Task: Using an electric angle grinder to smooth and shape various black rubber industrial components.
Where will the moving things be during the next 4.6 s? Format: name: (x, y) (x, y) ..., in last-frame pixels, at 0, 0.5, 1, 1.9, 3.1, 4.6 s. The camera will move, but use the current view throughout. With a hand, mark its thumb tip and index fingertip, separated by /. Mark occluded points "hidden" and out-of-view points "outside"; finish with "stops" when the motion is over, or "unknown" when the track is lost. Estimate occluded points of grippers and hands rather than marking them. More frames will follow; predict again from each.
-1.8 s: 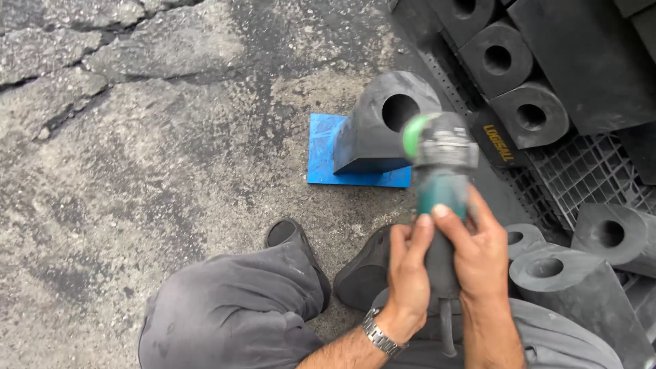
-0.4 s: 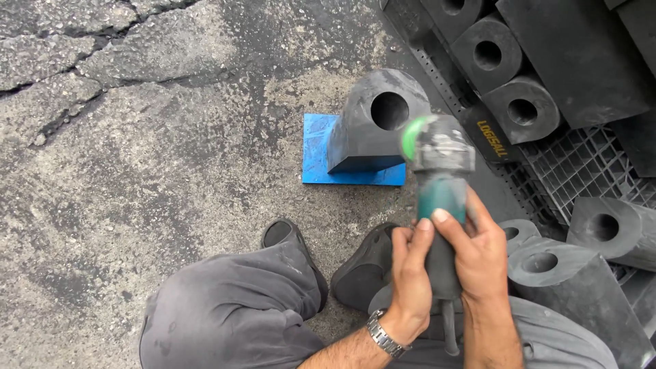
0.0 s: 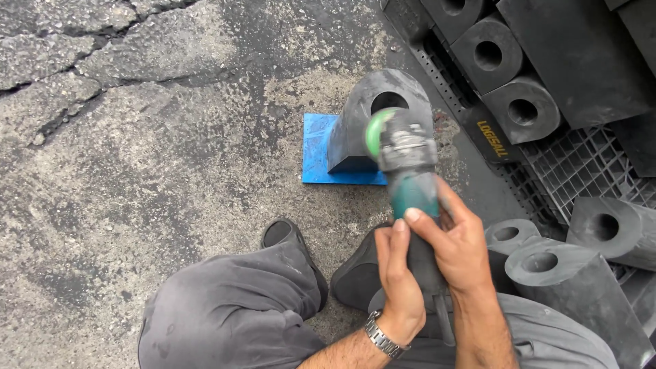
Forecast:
teal angle grinder with green disc: (413, 190) (425, 199) (508, 214) (599, 169) (473, 160) (476, 167)
black D-shaped rubber block with hole: (369, 123) (369, 123) (369, 123) (395, 122) (364, 120) (365, 124)
left hand: (397, 231)/(409, 239) (407, 238)/(416, 246) (494, 275)/(457, 255) (419, 165)/(404, 133) (328, 122)/(325, 100) (326, 123)/(325, 102)
right hand: (412, 217)/(421, 177) (425, 228)/(434, 191) (499, 232)/(491, 211) (561, 177)/(580, 159) (446, 174)/(465, 153) (449, 184)/(465, 157)

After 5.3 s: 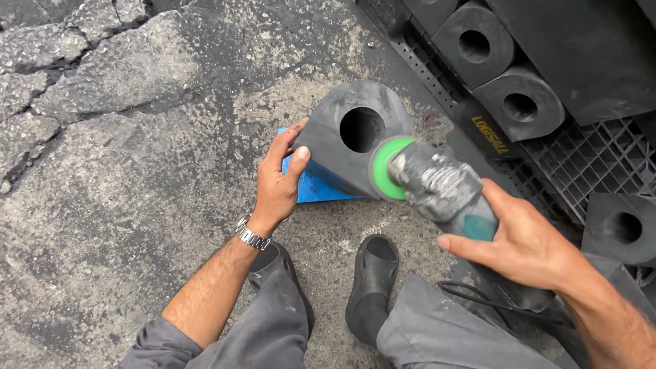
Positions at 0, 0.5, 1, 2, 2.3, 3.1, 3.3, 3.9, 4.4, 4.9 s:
teal angle grinder with green disc: (466, 210) (462, 199) (465, 183) (492, 191) (489, 201) (475, 204) (480, 190) (476, 219) (474, 227) (513, 200)
black D-shaped rubber block with hole: (351, 142) (347, 139) (349, 142) (361, 156) (364, 149) stops
left hand: (305, 149)/(303, 121) (304, 148)/(303, 121) (308, 148)/(306, 119) (360, 134)/(362, 92) (337, 142)/(317, 98) (330, 139)/(317, 99) (330, 139)/(316, 100) (324, 140)/(316, 103) (325, 138)/(316, 101) (353, 154)/(319, 92)
right hand: (443, 239)/(451, 180) (441, 228)/(457, 189) (434, 205)/(452, 162) (465, 210)/(483, 176) (460, 220)/(478, 172) (449, 225)/(465, 178) (449, 212)/(475, 181) (446, 237)/(465, 192) (447, 250)/(465, 203) (484, 213)/(499, 170)

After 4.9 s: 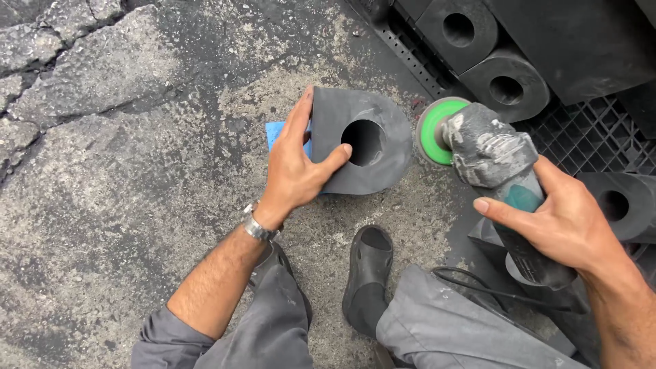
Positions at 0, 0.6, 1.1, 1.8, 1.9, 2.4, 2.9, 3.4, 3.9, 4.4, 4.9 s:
teal angle grinder with green disc: (509, 191) (466, 207) (461, 207) (494, 195) (477, 210) (469, 225) (528, 196) (492, 195) (491, 189) (483, 198) (468, 200)
left hand: (346, 148)/(308, 86) (308, 145)/(322, 118) (303, 143)/(320, 116) (300, 142)/(317, 116) (299, 142)/(316, 116) (298, 142)/(315, 117) (347, 145)/(324, 106) (340, 112)/(338, 91) (322, 125)/(309, 97) (319, 124)/(309, 99) (314, 124)/(309, 102)
right hand: (481, 205)/(495, 160) (439, 228)/(457, 182) (437, 231)/(450, 183) (459, 219)/(478, 179) (450, 236)/(459, 184) (445, 248)/(452, 195) (498, 215)/(513, 171) (461, 213)/(480, 180) (455, 208)/(479, 171) (451, 219)/(472, 184) (440, 225)/(459, 188)

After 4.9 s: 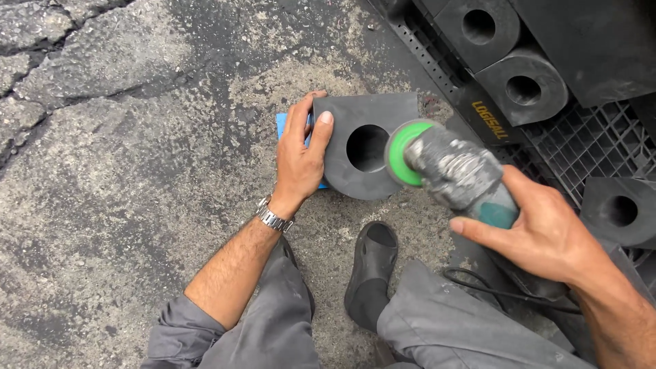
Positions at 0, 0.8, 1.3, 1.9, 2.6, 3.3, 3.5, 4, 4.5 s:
teal angle grinder with green disc: (485, 202) (501, 212) (525, 196) (497, 206) (505, 182) (475, 197) (490, 185) (559, 187) (517, 209)
black D-shaped rubber block with hole: (365, 144) (363, 143) (362, 142) (365, 140) (364, 138) (357, 137) (359, 137) (365, 136) (375, 133)
left hand: (328, 117)/(322, 93) (323, 113)/(318, 88) (351, 141)/(310, 92) (356, 107)/(355, 68) (335, 88)/(351, 68) (333, 88)/(349, 67) (334, 89)/(350, 67) (341, 106)/(341, 72) (435, 273)/(441, 238)
right hand: (454, 227)/(475, 188) (470, 233)/(485, 187) (494, 214)/(507, 173) (465, 227)/(485, 185) (467, 204)/(495, 169) (445, 221)/(464, 180) (456, 204)/(478, 171) (521, 195)/(538, 159) (505, 210)/(507, 196)

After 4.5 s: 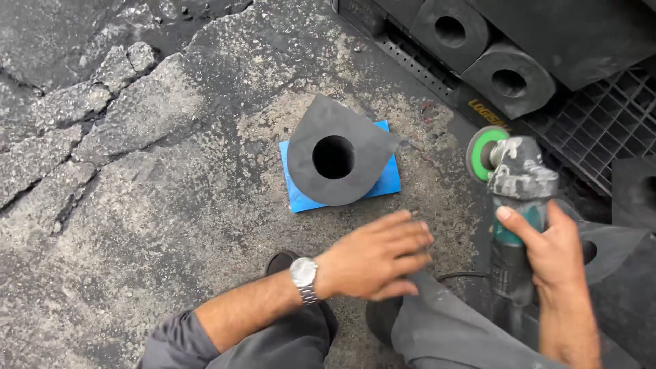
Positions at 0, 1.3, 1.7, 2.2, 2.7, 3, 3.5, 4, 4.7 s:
teal angle grinder with green disc: (518, 210) (449, 224) (378, 200) (315, 204) (298, 200) (322, 195) (344, 195) (318, 193) (337, 194)
black D-shaped rubber block with hole: (338, 151) (327, 166) (341, 154) (348, 148) stops
left hand: (409, 284)/(416, 247) (272, 173)/(278, 174) (301, 197)/(291, 187) (348, 260)/(347, 261) (330, 250)/(334, 253) (350, 248)/(350, 253) (366, 258)/(358, 257) (342, 248)/(341, 253) (363, 249)/(363, 254)
right hand: (502, 212)/(507, 196) (440, 225)/(437, 220) (365, 220)/(373, 192) (306, 220)/(317, 183) (289, 215)/(299, 190) (313, 209)/(323, 186) (338, 209)/(337, 196) (312, 208)/(312, 196) (333, 209)/(334, 197)

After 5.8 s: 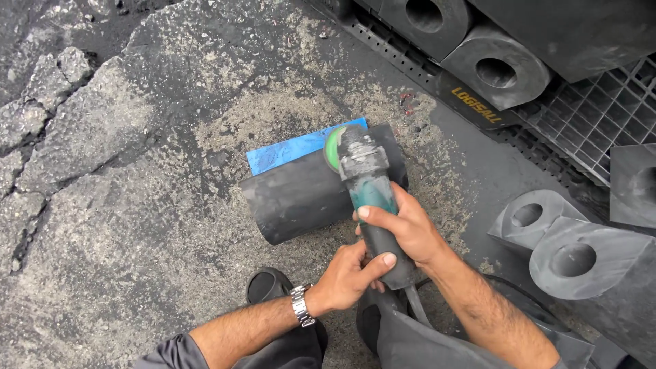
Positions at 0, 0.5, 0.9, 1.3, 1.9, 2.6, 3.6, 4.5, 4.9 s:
teal angle grinder with green disc: (371, 195) (492, 206) (494, 207) (500, 209) (496, 211) (498, 207) (479, 211) (484, 212) (453, 204)
black D-shaped rubber block with hole: (325, 184) (325, 184) (324, 182) (328, 181) (335, 183) (206, 111) (185, 95) (192, 78) (241, 43)
left hand: (390, 257)/(389, 261) (370, 234)/(364, 209) (402, 203)/(420, 153) (371, 219)/(398, 188) (279, 202)/(275, 211) (157, 102)/(174, 105) (166, 118)/(166, 122) (165, 109)/(173, 108) (205, 59)/(212, 63)
right hand: (365, 209)/(364, 194) (490, 216)/(467, 196) (494, 208)/(474, 194) (499, 215)/(478, 201) (497, 216)/(477, 203) (498, 213)/(479, 202) (476, 214)/(460, 210) (478, 220)/(466, 210) (449, 215)/(440, 209)

